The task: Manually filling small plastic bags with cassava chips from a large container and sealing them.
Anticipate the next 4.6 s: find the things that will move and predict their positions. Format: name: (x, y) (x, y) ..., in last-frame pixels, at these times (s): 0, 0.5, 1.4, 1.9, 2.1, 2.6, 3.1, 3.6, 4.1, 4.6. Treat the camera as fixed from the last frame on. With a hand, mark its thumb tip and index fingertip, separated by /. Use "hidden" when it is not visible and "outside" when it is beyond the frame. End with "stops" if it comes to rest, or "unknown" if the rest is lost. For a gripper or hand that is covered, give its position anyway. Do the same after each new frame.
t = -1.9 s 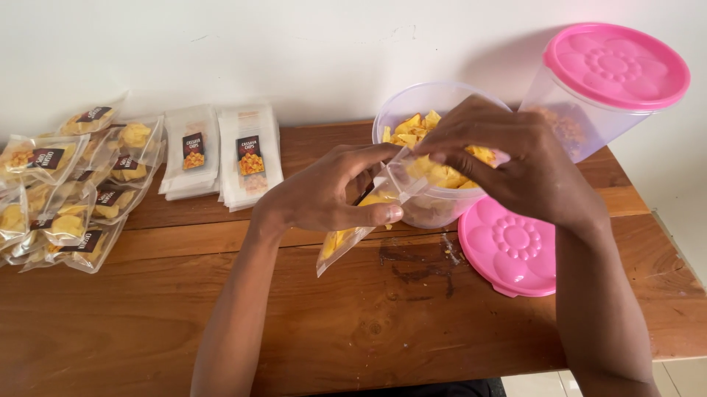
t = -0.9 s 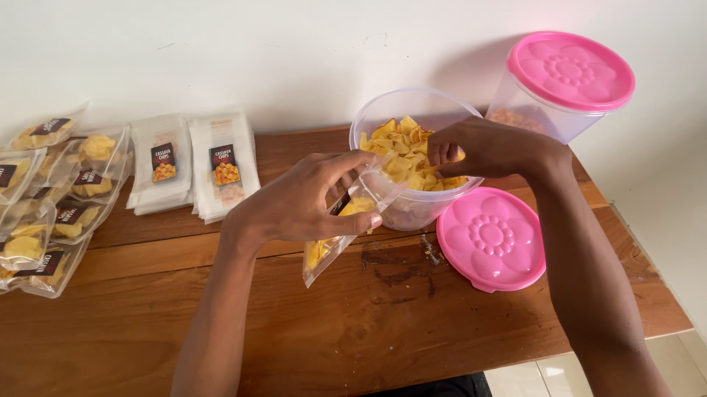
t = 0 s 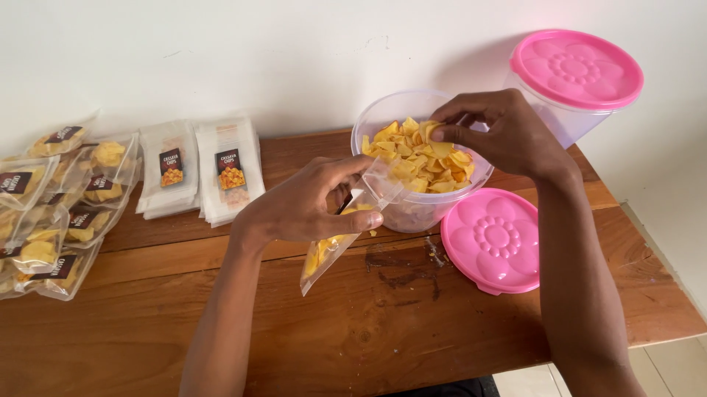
pinch of yellow cassava chips: (435, 135) (395, 162) hidden hidden hidden hidden hidden hidden hidden hidden
pinch of yellow cassava chips: hidden hidden hidden hidden hidden hidden (418, 138) (415, 163) (398, 184) (394, 202)
left hand: (377, 220)/(388, 174) (380, 217)/(405, 174) (372, 217)/(393, 195) (378, 217)/(401, 196) (376, 220)/(397, 163) (373, 225)/(388, 163) (371, 220)/(392, 168) (374, 202)/(402, 172) (372, 207)/(404, 201) (381, 212)/(388, 217)
right hand: (437, 138)/(431, 125) (401, 172)/(399, 149) (406, 181)/(384, 179) (416, 185)/(383, 199) (415, 122)/(403, 136) (424, 169)/(412, 163) (421, 135)/(421, 135) (423, 154)/(405, 152) (405, 177)/(408, 165) (409, 185)/(401, 166)

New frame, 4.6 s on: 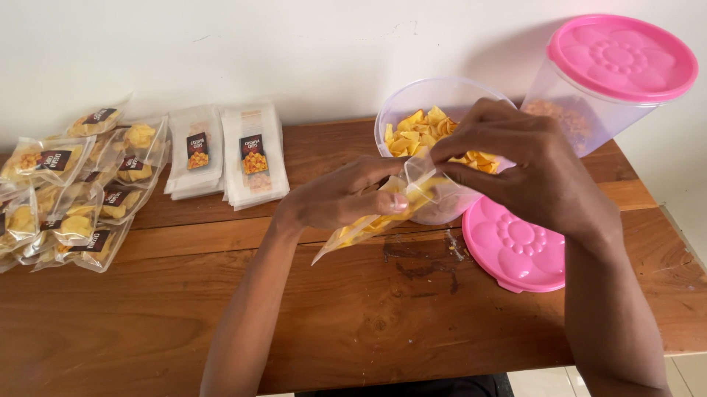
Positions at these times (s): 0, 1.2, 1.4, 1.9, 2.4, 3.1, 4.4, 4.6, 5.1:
clear cassava chips bag with dark label: (380, 211) (389, 212) (390, 212) (369, 198) (368, 203) (367, 206) (378, 208) stops
pinch of yellow cassava chips: hidden hidden hidden hidden hidden (473, 141) (421, 177) (413, 185) (418, 175)
left hand: (406, 201)/(412, 206) (418, 197)/(443, 155) (415, 197)/(428, 155) (400, 179)/(426, 138) (399, 195)/(420, 140) (404, 202)/(420, 149) (391, 177)/(374, 194) (396, 176)/(420, 141) (402, 179)/(434, 147)
right hand: (436, 174)/(429, 155) (455, 185)/(449, 159) (443, 192)/(450, 160) (454, 120)/(469, 116) (479, 158)/(477, 143) (479, 164)/(469, 134) (433, 165)/(442, 139) (422, 173)/(428, 156) (428, 170)/(437, 154)

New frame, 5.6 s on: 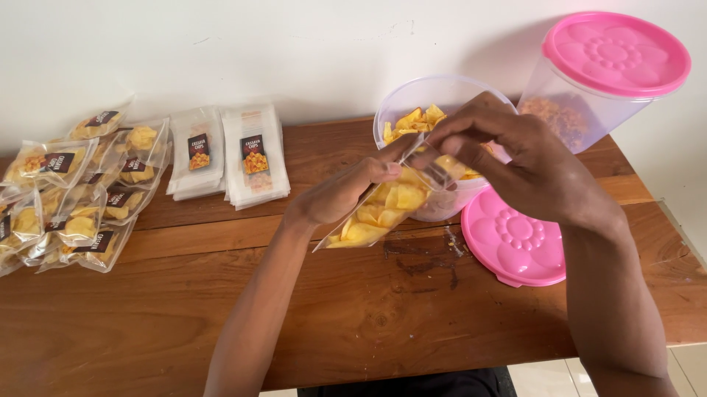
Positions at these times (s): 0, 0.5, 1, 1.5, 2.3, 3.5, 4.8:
clear cassava chips bag with dark label: (387, 198) (396, 201) (396, 199) (409, 198) (405, 173) (418, 156) (419, 165)
left hand: (395, 167)/(419, 134) (396, 158)/(425, 185) (401, 153)/(448, 155) (400, 150)/(422, 188) (413, 133)/(423, 110) (399, 121)/(402, 103) (421, 136)/(421, 132)
right hand: (446, 150)/(424, 145) (464, 160)/(419, 150) (460, 158)/(431, 143) (455, 180)/(450, 158) (446, 134)/(454, 137) (449, 124)/(451, 126) (443, 138)/(443, 133)

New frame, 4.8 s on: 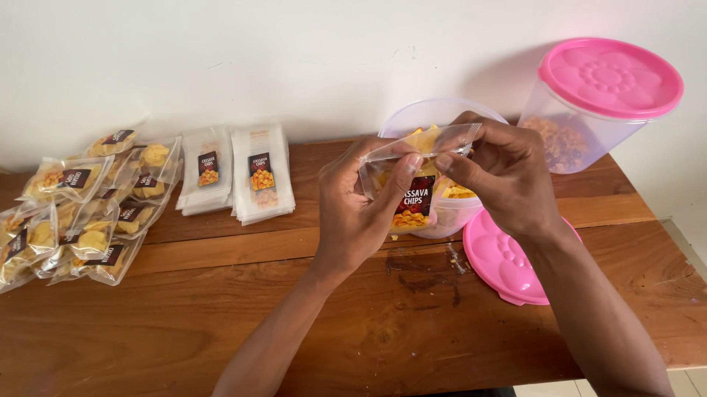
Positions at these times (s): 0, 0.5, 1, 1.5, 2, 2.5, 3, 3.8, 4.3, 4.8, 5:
clear cassava chips bag with dark label: (414, 184) (418, 187) (425, 189) (427, 191) (419, 190) (408, 206) (347, 213) (72, 157) (96, 145) (122, 128) (122, 128)
left hand: (414, 157)/(415, 153) (419, 162)/(420, 156) (414, 158)/(418, 155) (417, 161)/(422, 161) (414, 159)/(424, 152) (396, 150)/(405, 151) (365, 184)/(358, 183) (24, 227)/(5, 218) (73, 229)/(45, 226) (105, 228)/(96, 219) (204, 224)/(205, 220)
right hand: (437, 158)/(437, 154) (434, 160)/(437, 156) (442, 156)/(449, 153) (437, 160)/(443, 158) (433, 162)/(433, 156) (434, 148)/(439, 157) (376, 211)/(380, 205) (122, 156)/(123, 144) (100, 117)/(121, 119) (244, 175)/(254, 155) (288, 203)/(276, 183)

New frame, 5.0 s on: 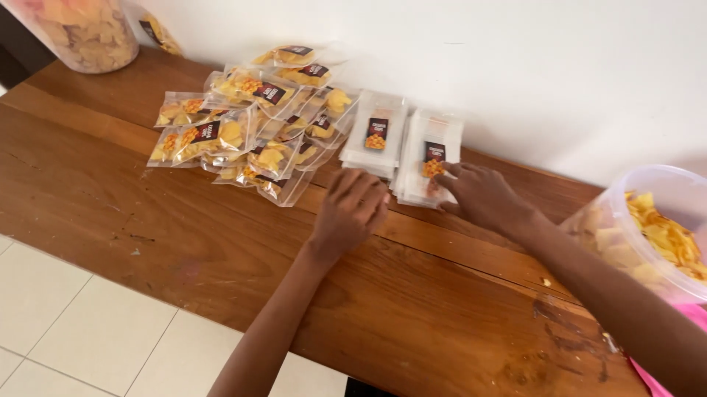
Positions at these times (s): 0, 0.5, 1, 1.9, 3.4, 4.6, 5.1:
clear cassava chips bag with dark label: (433, 160) (472, 182) (630, 240) outside outside outside (705, 209)
left hand: (385, 196)/(386, 192) (460, 165)/(455, 170) outside outside outside outside outside
right hand: (444, 205)/(438, 181) (500, 231)/(491, 228) outside outside outside outside outside

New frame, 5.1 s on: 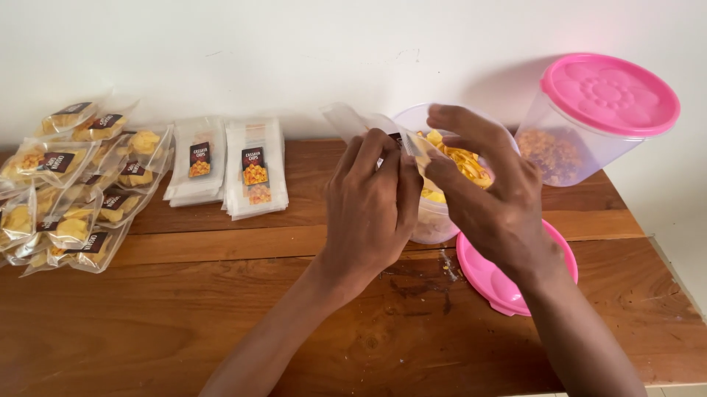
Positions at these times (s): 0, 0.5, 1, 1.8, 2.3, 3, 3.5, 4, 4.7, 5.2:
clear cassava chips bag with dark label: (387, 141) (394, 156) (416, 167) (422, 162) (428, 157) (409, 169) (407, 174) (355, 166) (350, 173) (352, 179)
left hand: (405, 157)/(403, 169) (417, 177)/(409, 182) (451, 170)/(420, 120) (363, 114)/(383, 115) (333, 121)/(362, 108) (440, 171)/(430, 136) (440, 194)/(430, 125) (384, 193)/(373, 137) (379, 208)/(371, 145) (385, 214)/(376, 149)
right hand: (446, 149)/(432, 159) (433, 174)/(421, 171) (442, 177)/(447, 164) (437, 183)/(439, 130) (457, 178)/(457, 165) (431, 194)/(432, 148) (439, 174)/(426, 157) (445, 146)/(436, 134) (429, 169)/(421, 169) (435, 163)/(430, 161)

